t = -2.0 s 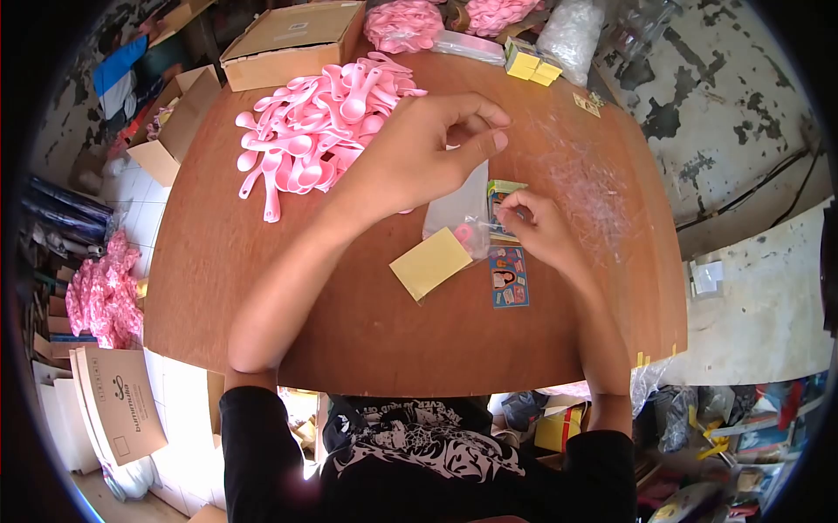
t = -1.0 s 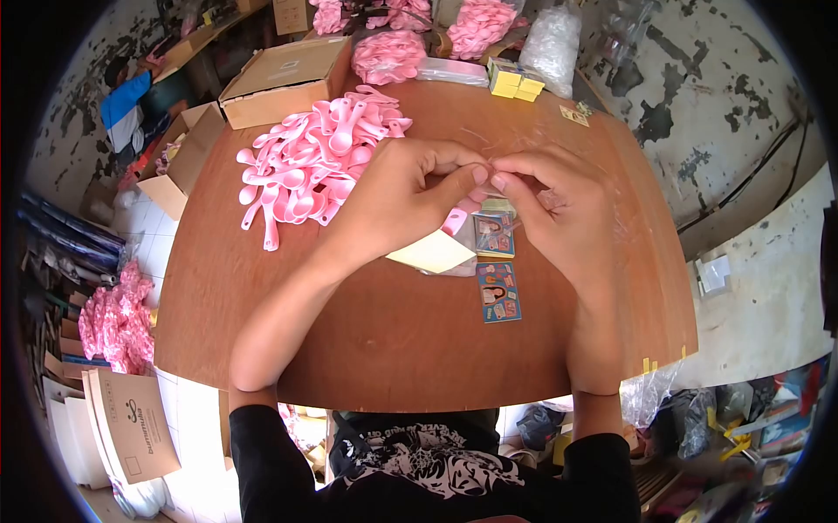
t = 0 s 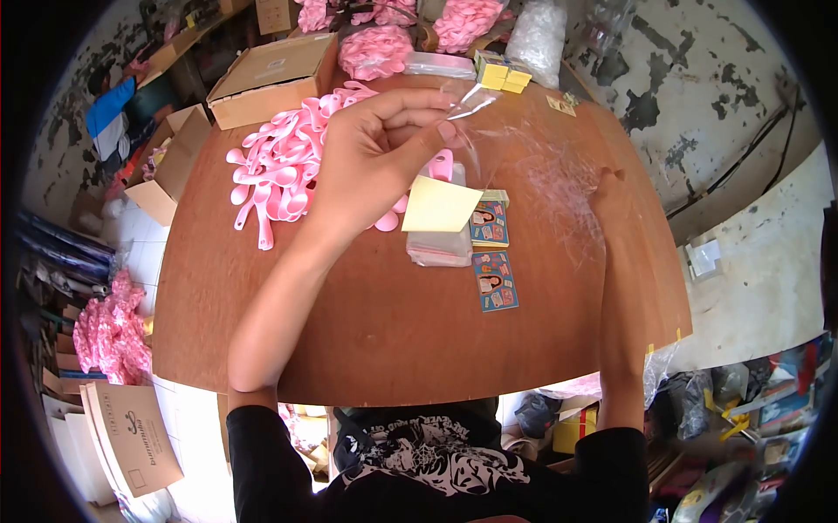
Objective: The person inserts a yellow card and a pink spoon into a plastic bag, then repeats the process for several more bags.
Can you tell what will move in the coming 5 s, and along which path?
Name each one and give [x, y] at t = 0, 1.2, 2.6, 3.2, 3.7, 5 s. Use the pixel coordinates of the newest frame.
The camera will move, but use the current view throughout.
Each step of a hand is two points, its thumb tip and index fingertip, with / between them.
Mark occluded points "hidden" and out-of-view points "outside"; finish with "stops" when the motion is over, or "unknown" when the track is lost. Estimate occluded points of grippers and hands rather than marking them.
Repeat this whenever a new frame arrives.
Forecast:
clear bag with yellow card and pink spoon: [443, 187] [471, 190] hidden hidden hidden hidden
left hand: [442, 130]/[447, 103] [471, 138]/[481, 136] [348, 430]/[364, 411] outside outside/[380, 516] [541, 426]/[578, 427]
right hand: [589, 175]/[587, 163] [514, 148]/[510, 137] [540, 181]/[531, 140] [499, 223]/[487, 200] [499, 224]/[488, 200] [459, 233]/[459, 227]

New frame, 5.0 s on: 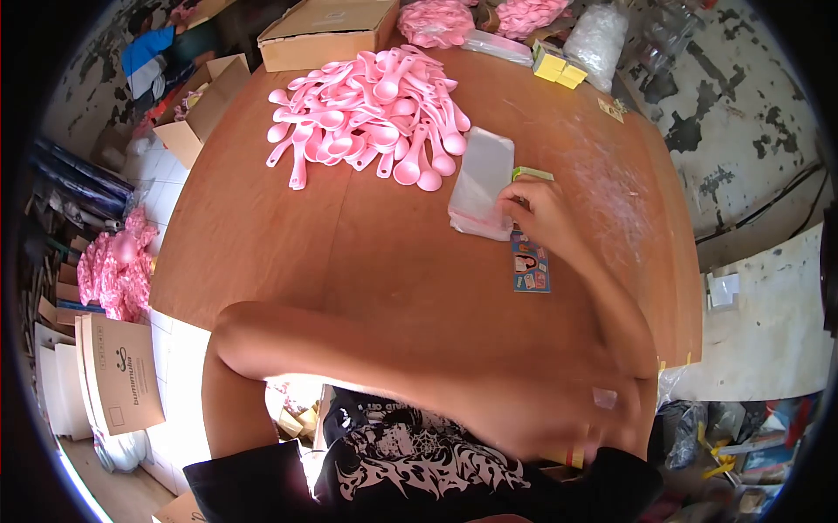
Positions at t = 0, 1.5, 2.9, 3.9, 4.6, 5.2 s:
clear plastic bag: [482, 182] [487, 164] [472, 180] [422, 94] [423, 100] [462, 159]
yellow card: hidden [548, 189] [464, 188] [404, 111] [403, 119] [442, 172]
pink plastic spoon: hidden hidden hidden hidden [452, 133] [542, 104]
left hand: [577, 413]/[615, 418] [481, 154]/[481, 134] [492, 154]/[498, 127] [415, 100]/[417, 59] [421, 107]/[424, 66] [467, 165]/[478, 128]
right hand: [506, 204]/[505, 198] [574, 183]/[572, 180] [503, 167]/[495, 165] [414, 137]/[419, 136] [451, 118]/[454, 107] [582, 80]/[584, 69]

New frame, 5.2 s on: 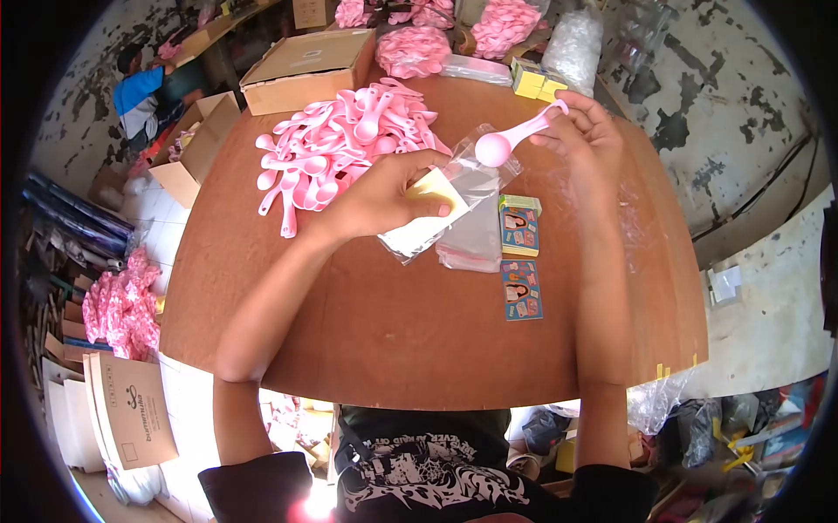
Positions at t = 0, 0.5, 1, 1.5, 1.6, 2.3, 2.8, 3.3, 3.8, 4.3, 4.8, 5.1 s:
clear plastic bag: [443, 199] [441, 210] [475, 193] [451, 227] [457, 225] [473, 214] [470, 222] [474, 235] [490, 249] [483, 258] [462, 245] [414, 345]
yellow card: [424, 214] [426, 232] [484, 212] [442, 246] [452, 241] [462, 244] [459, 243] [470, 253] [488, 266] [482, 271] [457, 256] [402, 355]
pink plastic spoon: [516, 135] [478, 162] [477, 180] [469, 187] [467, 189] [451, 203] [457, 214] [476, 196] [479, 212] [474, 214] [460, 194] [402, 325]
left hand: [447, 206]/[455, 166] [466, 206]/[469, 167] [473, 189]/[469, 140] [468, 183]/[472, 165] [463, 193]/[470, 172] [459, 162]/[464, 145] [474, 176]/[474, 168] [487, 209]/[490, 179] [476, 185]/[488, 175] [456, 192]/[479, 187] [460, 217]/[473, 179] [386, 340]/[425, 323]
right hand: [553, 105]/[555, 92] [501, 128]/[505, 118] [501, 159]/[494, 145] [488, 173]/[489, 164] [492, 177]/[495, 169] [645, 159]/[641, 160] [512, 228]/[511, 193] [518, 194]/[511, 186] [529, 205]/[524, 192] [533, 213]/[521, 207] [522, 236]/[529, 225] [439, 502]/[458, 503]

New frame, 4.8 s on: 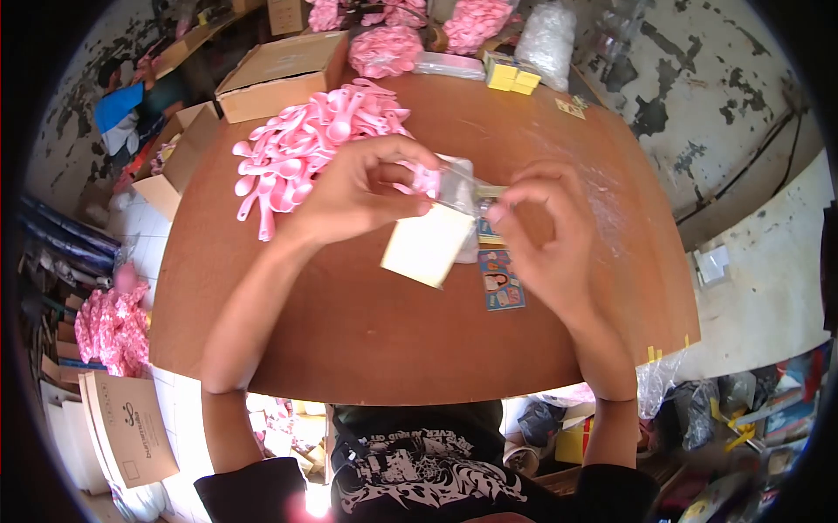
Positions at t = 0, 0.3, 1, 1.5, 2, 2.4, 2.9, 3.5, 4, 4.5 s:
clear plastic bag: [431, 233] [387, 335] hidden hidden hidden hidden hidden hidden hidden hidden
yellow card: [427, 245] [376, 345] hidden hidden hidden hidden hidden hidden hidden hidden
pink plastic spoon: [426, 183] [374, 315] hidden hidden hidden hidden hidden hidden hidden hidden
clear plastic bag: [446, 215] [446, 215] [446, 215] [441, 213] [424, 234] [414, 240] [437, 260] [466, 271] [487, 270] [414, 311]
yellow card: [495, 219] [495, 219] [495, 219] [495, 219] [495, 219] [492, 218] [488, 235] [477, 264] [442, 294] [408, 323]
left hand: [427, 206]/[438, 167] [360, 331]/[396, 311] [309, 440]/[312, 412] [396, 320]/[411, 295] [410, 226]/[415, 216] [403, 226]/[407, 211] [424, 263]/[429, 238] [479, 258]/[483, 229] [509, 255]/[520, 236] [420, 316]/[427, 288]
right hand: [489, 219]/[494, 208] [413, 491]/[429, 490] [459, 250]/[460, 242] [463, 238]/[462, 233] [501, 244]/[500, 229] [500, 235]/[500, 232] [534, 225]/[532, 219] [515, 241]/[512, 230] [492, 271]/[482, 257] [427, 193]/[421, 188]

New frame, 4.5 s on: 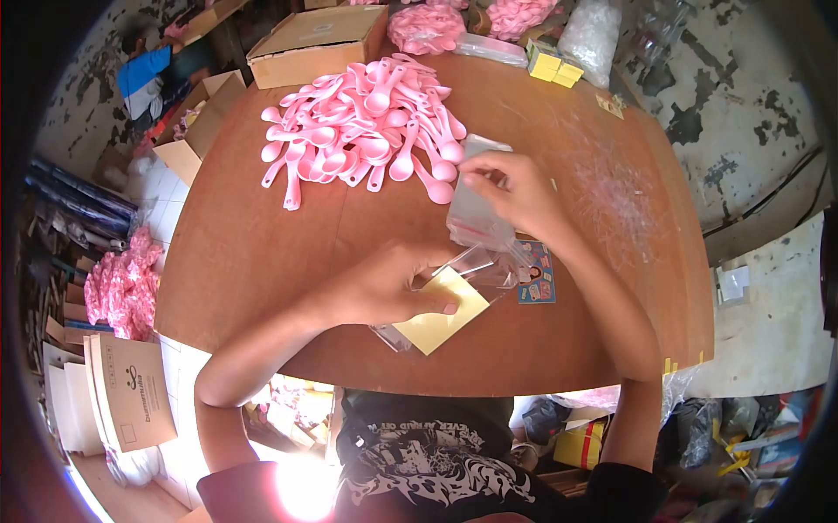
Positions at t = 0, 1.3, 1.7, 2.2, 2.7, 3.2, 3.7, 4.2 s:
clear plastic bag: [448, 298] [438, 289] [430, 296] [433, 281] [487, 171] [424, 311] [414, 344] [449, 287]
yellow card: [440, 310] [430, 298] [422, 308] [423, 297] [479, 172] [411, 330] [408, 353] [433, 315]
pink plastic spoon: [405, 154] [513, 201] [481, 245] [455, 247] [499, 153] [431, 284] hidden hidden
left hand: [454, 304]/[464, 275] [445, 289]/[451, 266] [446, 287]/[454, 256] [445, 277]/[451, 235] [432, 262]/[410, 180] [441, 262]/[459, 243] [439, 295]/[457, 270] [437, 270]/[455, 231]
right hand: [471, 174]/[464, 168] [543, 186]/[550, 170] [502, 224]/[504, 198] [477, 212]/[480, 199] [552, 139]/[538, 133] [468, 246]/[457, 233] [469, 268]/[471, 264] [662, 191]/[654, 194]

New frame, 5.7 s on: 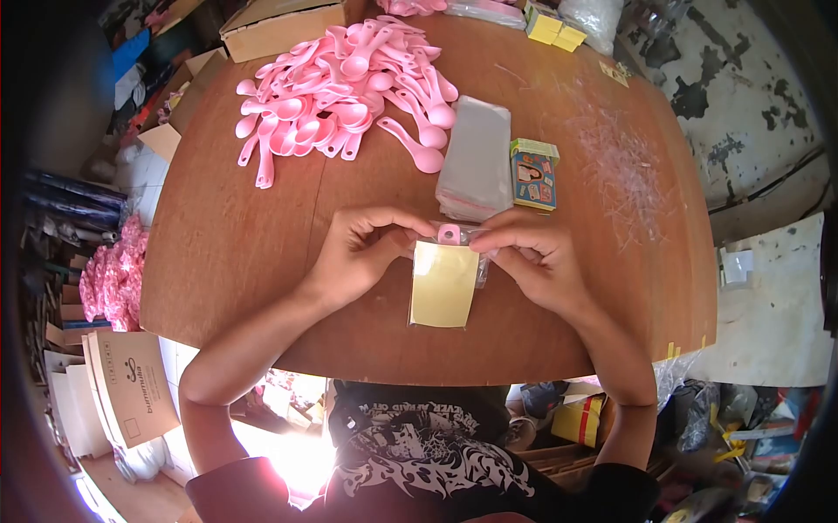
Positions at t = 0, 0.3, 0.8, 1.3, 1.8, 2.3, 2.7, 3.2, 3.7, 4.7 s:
clear plastic bag: [475, 157] [475, 157] [475, 157] [475, 157] [479, 163] [472, 166] [449, 239] [419, 226] [440, 250] [479, 243]
yellow card: [533, 179] [533, 179] hidden hidden hidden hidden [532, 179] [552, 172] [498, 209] [496, 235]
left hand: [415, 231]/[433, 228] [436, 257]/[439, 224] [292, 437]/[302, 412] [407, 330]/[427, 305] [427, 229]/[439, 219] [428, 219]/[434, 195] [424, 223]/[428, 212] [424, 202]/[431, 198] [443, 241]/[451, 232] [488, 239]/[484, 231]
right hand: [493, 243]/[477, 242] [481, 255]/[476, 238] [511, 199]/[511, 189] [496, 184]/[495, 182] [498, 166]/[497, 164] [511, 191]/[514, 190] [540, 203]/[540, 191] [576, 181]/[576, 174] [557, 191]/[546, 190] [539, 220]/[536, 213]

